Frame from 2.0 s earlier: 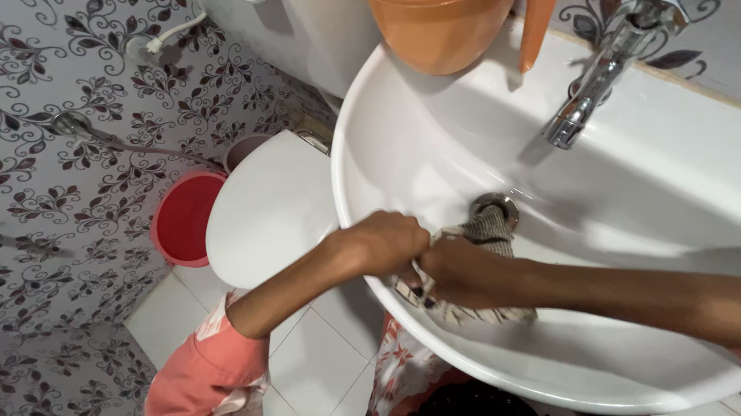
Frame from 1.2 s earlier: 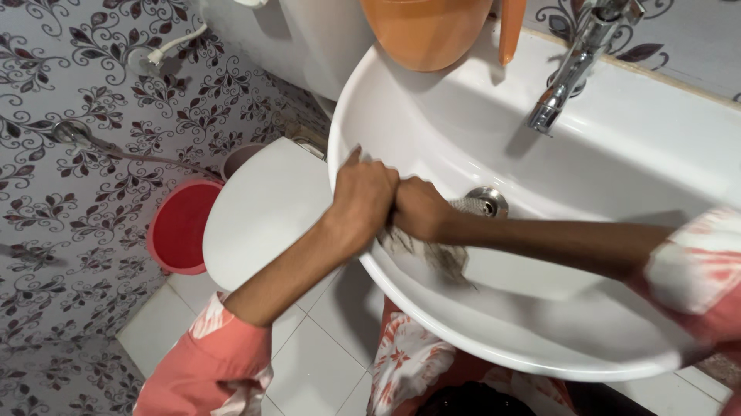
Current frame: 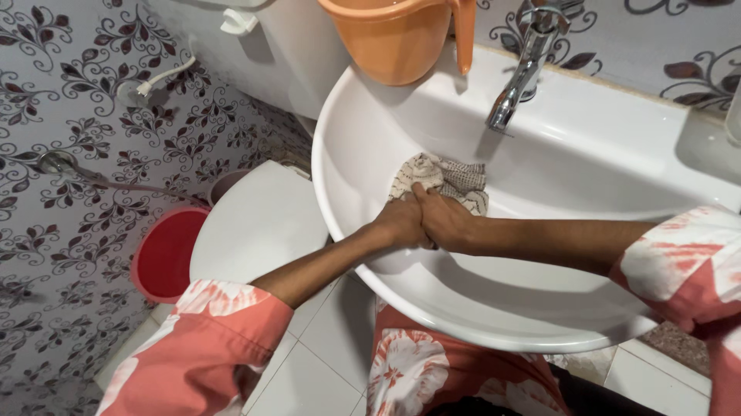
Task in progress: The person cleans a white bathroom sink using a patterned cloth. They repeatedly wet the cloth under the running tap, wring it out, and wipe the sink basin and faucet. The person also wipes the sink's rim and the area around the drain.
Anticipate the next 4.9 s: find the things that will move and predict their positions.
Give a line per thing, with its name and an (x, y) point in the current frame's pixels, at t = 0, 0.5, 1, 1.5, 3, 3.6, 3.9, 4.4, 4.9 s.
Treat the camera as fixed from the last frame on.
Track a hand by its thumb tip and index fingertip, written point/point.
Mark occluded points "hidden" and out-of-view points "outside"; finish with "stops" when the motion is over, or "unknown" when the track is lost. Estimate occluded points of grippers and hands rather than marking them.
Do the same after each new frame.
beige checked cleaning cloth: (440, 185) (400, 152) (406, 156) (404, 161) (470, 280) (522, 303) (476, 298) (550, 266) (479, 304)
left hand: (426, 243)/(412, 218) (394, 180)/(381, 144) (403, 185)/(384, 161) (405, 182)/(387, 144) (439, 264)/(430, 253) (469, 298)/(463, 272) (433, 278)/(436, 263) (517, 253)/(522, 244) (430, 283)/(427, 276)
right hand: (424, 214)/(419, 192) (402, 162)/(394, 141) (418, 170)/(407, 152) (413, 177)/(399, 149) (458, 263)/(449, 255) (500, 292)/(478, 283) (458, 303)/(446, 286) (565, 268)/(545, 267) (485, 315)/(453, 293)

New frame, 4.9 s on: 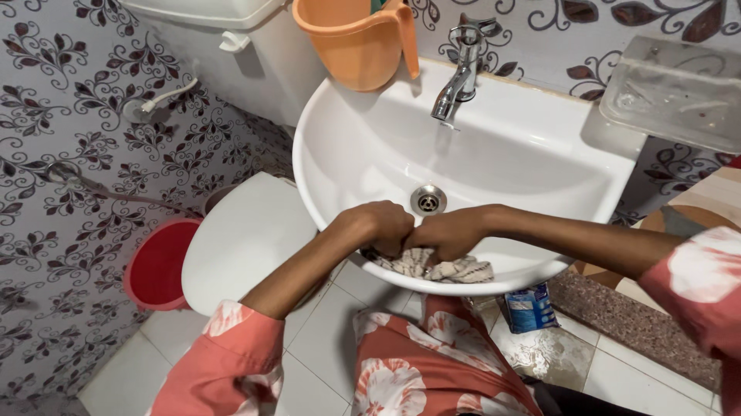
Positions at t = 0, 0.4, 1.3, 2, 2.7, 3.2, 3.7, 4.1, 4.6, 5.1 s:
beige checked cleaning cloth: (431, 266) (504, 257) (473, 271) (441, 238) (504, 239) (432, 258) (370, 208) (362, 192) (372, 216) (362, 185)
left hand: (391, 251)/(390, 247) (473, 263)/(478, 251) (431, 274)/(435, 258) (406, 229)/(407, 224) (477, 245)/(479, 235) (384, 240)/(388, 232) (328, 174)/(318, 149) (322, 177)/(317, 153) (302, 180)/(307, 159) (321, 176)/(317, 155)
right hand: (434, 271)/(410, 258) (515, 239)/(486, 252) (488, 259)/(445, 264) (429, 251)/(406, 244) (515, 230)/(491, 235) (425, 262)/(402, 248) (359, 221)/(342, 195) (349, 179)/(345, 158) (368, 224)/(359, 219) (351, 194)/(345, 187)

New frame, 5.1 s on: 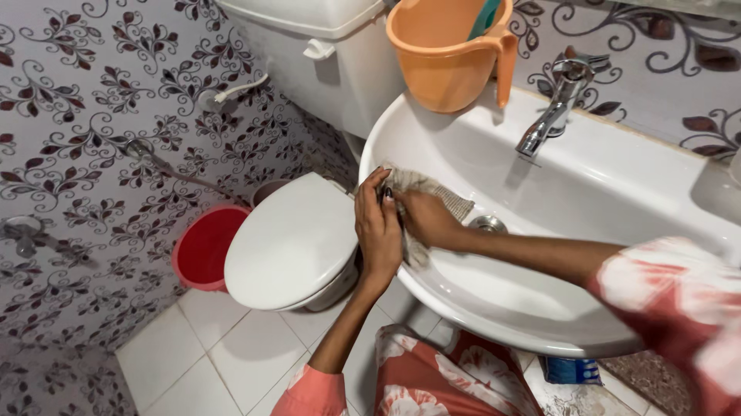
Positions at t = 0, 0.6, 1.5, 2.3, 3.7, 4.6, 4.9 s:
beige checked cleaning cloth: (419, 206) (399, 183) (413, 210) (409, 214) (420, 237) (407, 146) (416, 150)
left hand: (387, 196)/(384, 173) (372, 194)/(357, 166) (377, 201)/(367, 171) (384, 197)/(373, 169) (375, 201)/(368, 176) (386, 197)/(375, 173) (390, 195)/(377, 172)
right hand: (407, 214)/(401, 206) (398, 178)/(390, 154) (407, 223)/(390, 191) (403, 204)/(390, 178) (409, 236)/(391, 207) (402, 175)/(392, 145) (420, 184)/(415, 146)

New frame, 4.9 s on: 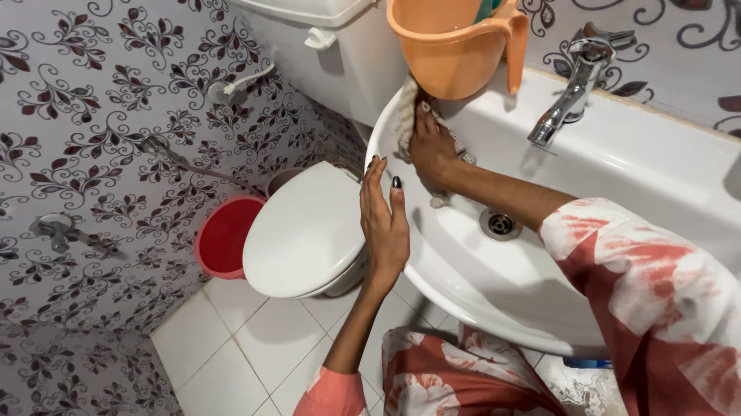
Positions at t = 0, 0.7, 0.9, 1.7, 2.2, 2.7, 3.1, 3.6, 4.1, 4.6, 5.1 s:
beige checked cleaning cloth: (424, 136) (447, 239) (422, 183) (505, 237) (425, 209) (476, 197) (489, 253) (451, 164) (489, 231) (445, 218) (468, 183)
left hand: (396, 187)/(382, 162) (385, 184)/(381, 158) (384, 185)/(379, 157) (399, 184)/(389, 160) (369, 203)/(374, 162) (392, 186)/(385, 159) (384, 190)/(384, 162) (398, 200)/(385, 160) (393, 188)/(385, 163) (401, 193)/(394, 161) (392, 187)/(388, 159)
right hand: (429, 171)/(423, 132) (450, 284)/(422, 241) (422, 230)/(403, 204) (485, 287)/(474, 245) (406, 240)/(401, 203) (430, 217)/(447, 189) (458, 292)/(455, 268) (417, 201)/(422, 171) (454, 267)/(455, 233) (422, 243)/(418, 216) (424, 211)/(439, 178)

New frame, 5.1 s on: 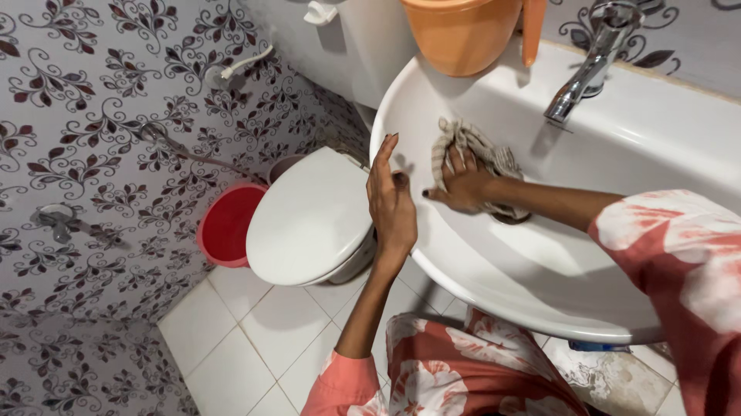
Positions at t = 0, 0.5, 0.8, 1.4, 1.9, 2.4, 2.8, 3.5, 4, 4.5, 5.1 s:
beige checked cleaning cloth: (475, 164) (463, 234) (406, 134) (468, 146) (576, 225) (495, 187) (460, 223) (524, 195) (519, 198) (530, 209) (455, 144)
left hand: (396, 167)/(391, 138) (348, 197)/(364, 148) (372, 192)/(363, 144) (399, 168)/(386, 138) (409, 172)/(397, 139) (406, 179)/(407, 144) (407, 167)/(410, 144) (404, 169)/(410, 145) (402, 168)/(407, 144) (406, 170)/(409, 148) (410, 165)/(413, 146)
right hand: (429, 195)/(443, 160) (453, 266)/(458, 241) (383, 165)/(376, 132) (435, 181)/(448, 138) (533, 266)/(538, 213) (459, 231)/(466, 191) (429, 250)/(432, 224) (509, 255)/(509, 205) (514, 250)/(501, 213) (533, 250)/(541, 230) (447, 197)/(452, 164)

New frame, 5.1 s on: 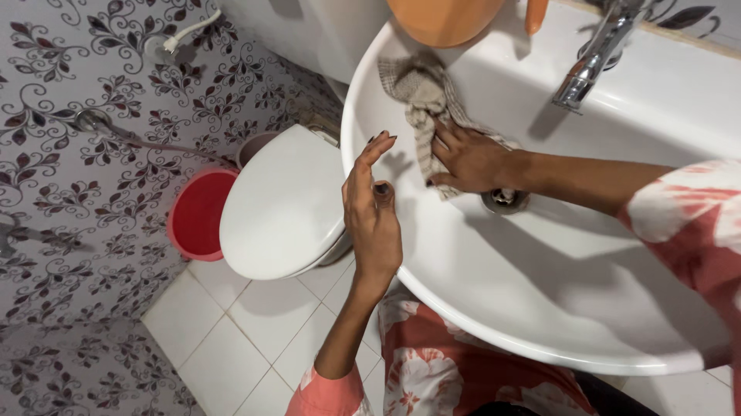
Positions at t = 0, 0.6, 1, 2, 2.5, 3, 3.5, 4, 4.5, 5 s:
beige checked cleaning cloth: (438, 118) (468, 228) (439, 222) (498, 186) (424, 213) (415, 105) (493, 185) (400, 202) (399, 76) (462, 195)
left hand: (381, 173)/(385, 141) (377, 172)/(382, 140) (367, 211)/(336, 135) (367, 186)/(356, 130) (343, 218)/(340, 142) (352, 195)/(346, 132) (354, 185)/(350, 135) (333, 220)/(323, 143) (347, 206)/(330, 135) (355, 184)/(341, 135)
right hand: (432, 182)/(435, 141) (468, 284)/(452, 241) (425, 266)/(413, 227) (448, 227)/(453, 175) (415, 261)/(402, 218) (377, 153)/(392, 122) (436, 226)/(445, 184) (391, 238)/(377, 195) (352, 77)/(357, 35) (399, 208)/(413, 182)

